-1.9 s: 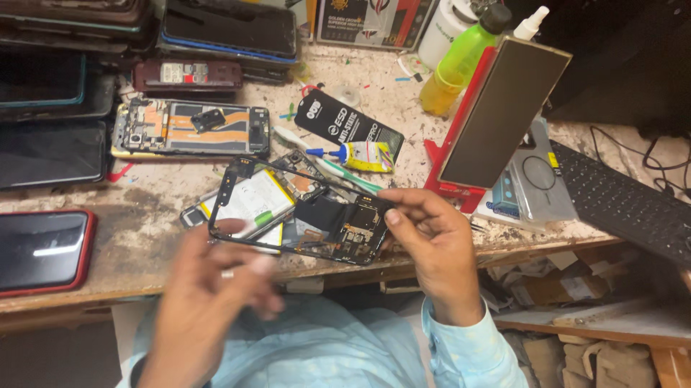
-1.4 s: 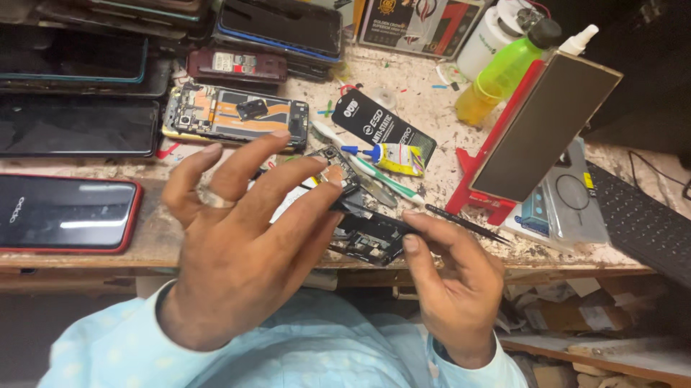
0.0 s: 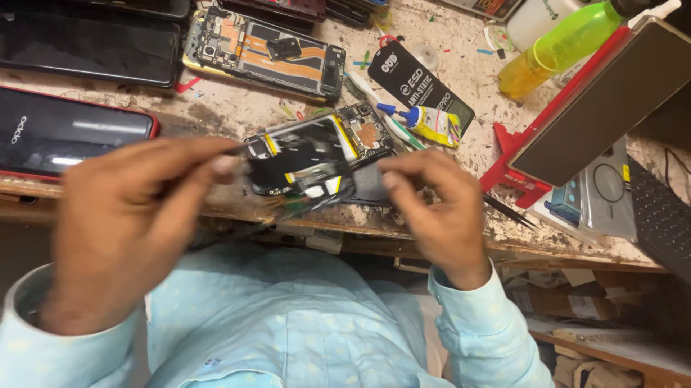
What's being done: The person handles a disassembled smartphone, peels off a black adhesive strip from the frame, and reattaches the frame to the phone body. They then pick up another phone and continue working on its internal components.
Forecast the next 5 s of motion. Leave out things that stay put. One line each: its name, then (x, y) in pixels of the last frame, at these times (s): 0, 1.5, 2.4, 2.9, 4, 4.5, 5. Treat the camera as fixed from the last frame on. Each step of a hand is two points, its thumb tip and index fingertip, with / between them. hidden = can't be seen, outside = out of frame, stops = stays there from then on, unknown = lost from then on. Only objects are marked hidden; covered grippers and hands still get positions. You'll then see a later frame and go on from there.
black phone mid-frame: (297, 189) (288, 203) (331, 263) (353, 250) (372, 243) (380, 236) (383, 234)
small side button with flex cable: hidden hidden (434, 191) (479, 197) (386, 199) stops
left hand: (211, 161)/(230, 138) (232, 186)/(270, 190) (307, 241)/(326, 253) (335, 221)/(331, 236) (371, 209)/(366, 223) (377, 207)/(374, 225) (379, 207)/(371, 226)
right hand: (386, 176)/(382, 163) (345, 190)/(347, 186) (446, 186)/(448, 176) (498, 191)/(501, 183) (399, 203)/(405, 196) (398, 201)/(406, 199) (396, 198)/(404, 193)

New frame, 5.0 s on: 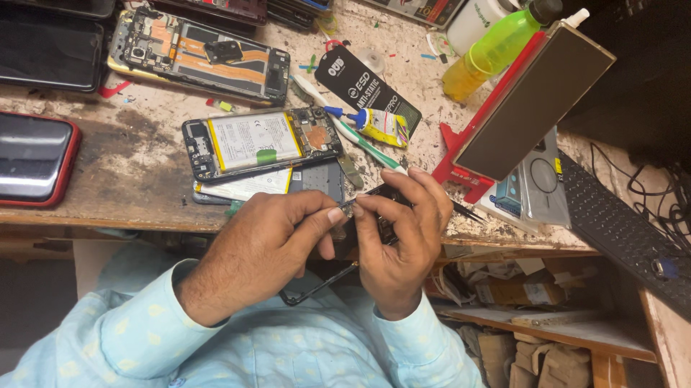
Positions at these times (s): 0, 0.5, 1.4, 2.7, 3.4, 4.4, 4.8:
black phone mid-frame: (345, 244) (337, 253) (318, 232) (295, 239) (286, 236) (305, 228) (297, 232)
small side button with flex cable: (348, 205) (345, 210) (340, 212) (327, 215) stops
left hand: (339, 215)/(333, 236) (338, 215)/(332, 235) (328, 226)/(322, 193) (316, 215)/(303, 206) (319, 219)/(304, 204) (315, 211)/(319, 204) (309, 214)/(313, 207)
right hand: (357, 205)/(365, 200) (358, 207)/(359, 199) (351, 210)/(346, 207) (340, 227)/(332, 206) (331, 225)/(329, 212) (336, 221)/(332, 218) (333, 219)/(331, 208)

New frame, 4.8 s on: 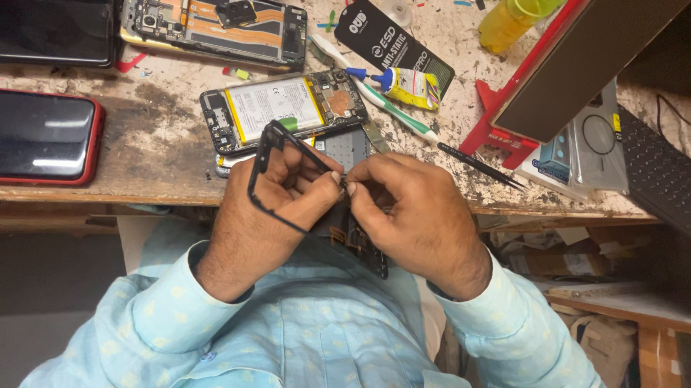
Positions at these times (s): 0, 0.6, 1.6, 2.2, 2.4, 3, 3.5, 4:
black phone mid-frame: (318, 202) (329, 194) (333, 196) (335, 193) (324, 196) (322, 198) (327, 201) (332, 201)
left hand: (330, 183)/(334, 176) (338, 177)/(338, 171) (336, 180)/(334, 174) (325, 166)/(338, 169) (325, 166)/(335, 175) (325, 171)/(332, 171) (328, 171)/(330, 172) (329, 171)/(324, 186)

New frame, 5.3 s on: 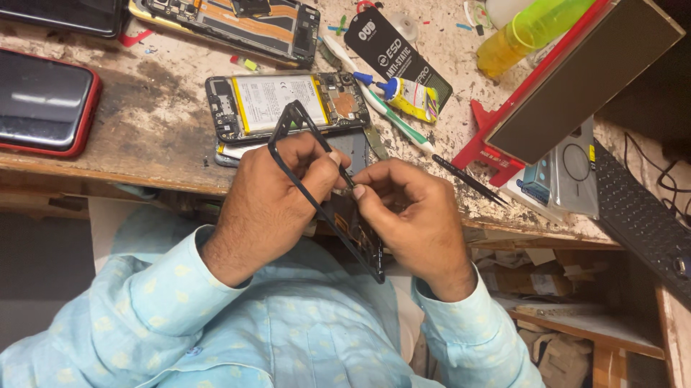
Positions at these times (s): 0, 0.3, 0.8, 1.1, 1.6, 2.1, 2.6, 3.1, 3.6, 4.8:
black phone mid-frame: (328, 192) (335, 190) (325, 191) (326, 191) (328, 186) (323, 187) (321, 186) (315, 184) (308, 181) (379, 177)
left hand: (330, 161)/(337, 166) (337, 169)/(334, 179) (340, 175)/(334, 173) (339, 177)/(335, 174) (340, 173)/(332, 173) (342, 169)/(335, 172) (342, 169)/(334, 175) (352, 185)/(348, 172) (349, 178)/(344, 167) (342, 181)/(346, 178)
right hand: (359, 192)/(357, 185) (357, 191)/(354, 182) (356, 188)/(356, 181) (355, 184)/(354, 181) (369, 185)/(356, 179) (357, 197)/(354, 179) (355, 187)/(353, 182) (362, 185)/(360, 180) (361, 184)/(356, 176) (355, 187)/(376, 190)

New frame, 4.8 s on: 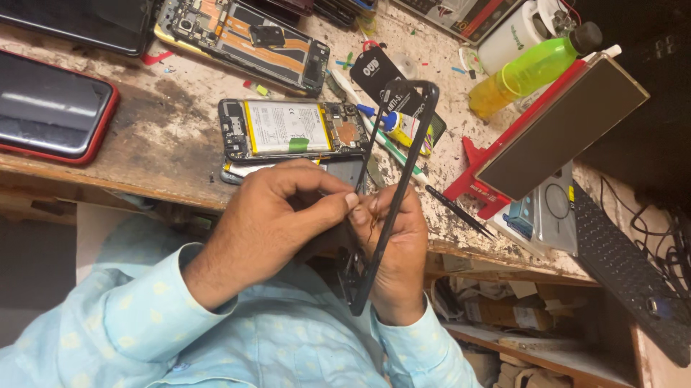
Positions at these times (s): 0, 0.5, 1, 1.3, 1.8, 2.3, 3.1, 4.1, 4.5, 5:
black phone mid-frame: (380, 198) (356, 213) (392, 236) (392, 239) (368, 226) (359, 220) (341, 178) (362, 199) (330, 203) (339, 207)
left hand: (346, 200)/(349, 198) (352, 214)/(339, 215) (361, 223)/(351, 213) (359, 224)/(345, 220) (356, 228)/(343, 228) (360, 230)/(346, 225) (356, 189)/(362, 184) (346, 191)/(356, 188) (328, 189)/(338, 182) (333, 199)/(341, 192)
right hand: (356, 207)/(376, 211) (366, 220)/(380, 204) (367, 216)/(380, 177) (368, 215)/(380, 188) (366, 220)/(372, 188) (370, 217)/(373, 182) (362, 224)/(374, 206) (363, 241)/(364, 223) (356, 237)/(349, 218) (362, 222)/(352, 222)

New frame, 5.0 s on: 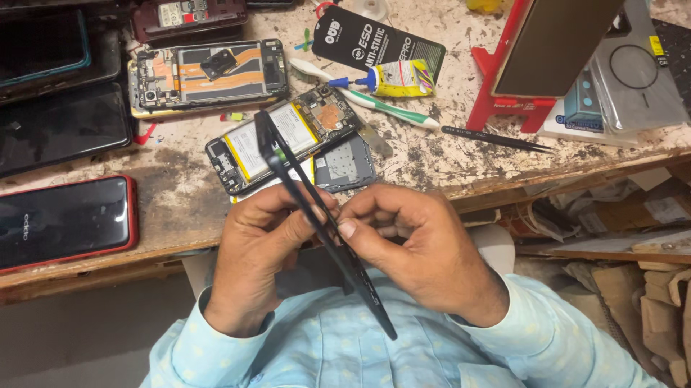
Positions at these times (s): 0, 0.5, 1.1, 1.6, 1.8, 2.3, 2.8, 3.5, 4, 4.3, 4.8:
black phone mid-frame: (322, 220) (336, 223) (335, 216) (324, 224) (301, 229) (272, 232) (281, 235) (338, 192) (325, 214) (301, 223) (270, 231)
left hand: (313, 215)/(323, 202) (321, 218)/(327, 206) (318, 214)/(325, 208) (324, 222)/(321, 210) (327, 220)/(325, 207) (320, 212)/(314, 202) (323, 209)/(312, 207) (323, 214)/(321, 200) (321, 215)/(324, 201) (317, 243)/(315, 203) (325, 217)/(315, 201)
right hand: (345, 229)/(340, 229) (347, 221)/(345, 221) (339, 223)/(336, 225) (343, 222)/(342, 220) (343, 220)/(341, 212) stops

